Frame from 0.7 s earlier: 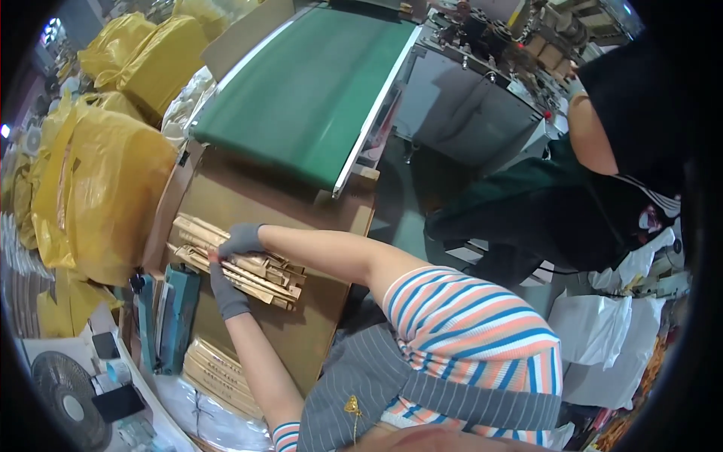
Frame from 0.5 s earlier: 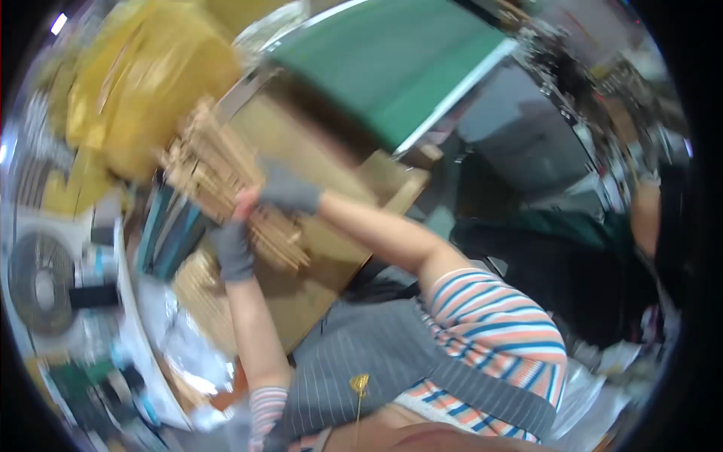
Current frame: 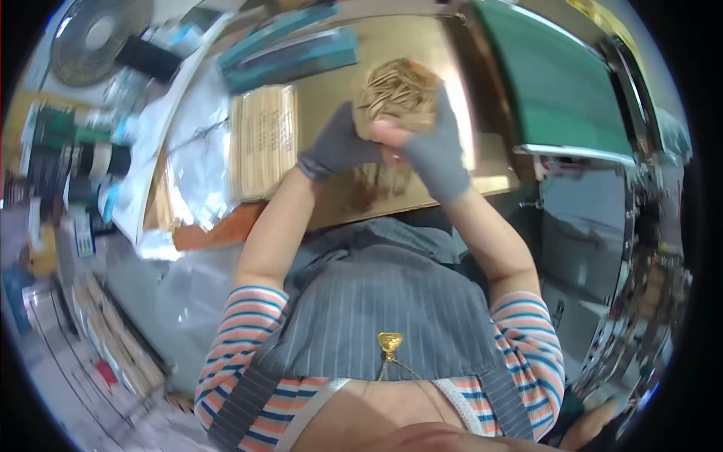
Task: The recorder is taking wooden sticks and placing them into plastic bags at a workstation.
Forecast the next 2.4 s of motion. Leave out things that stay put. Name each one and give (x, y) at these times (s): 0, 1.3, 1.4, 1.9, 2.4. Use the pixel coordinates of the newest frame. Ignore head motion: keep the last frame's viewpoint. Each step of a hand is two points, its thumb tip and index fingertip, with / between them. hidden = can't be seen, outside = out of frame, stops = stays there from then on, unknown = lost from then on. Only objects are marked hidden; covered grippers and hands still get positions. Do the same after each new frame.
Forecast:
bundle of paper-wrapped wooden sticks: (395, 113) (380, 233) (380, 233) (401, 194) (430, 79)
clear plastic bag: hidden (314, 137) (328, 107) (391, 164) (421, 60)
left hand: (402, 158)/(408, 113) (281, 77)/(296, 95) (361, 120)/(350, 134) (379, 197)/(364, 199) (358, 36)/(363, 42)
right hand: (385, 134)/(418, 57) (358, 143)/(338, 131) (355, 131)/(336, 121) (418, 178)/(424, 176) (479, 55)/(474, 48)

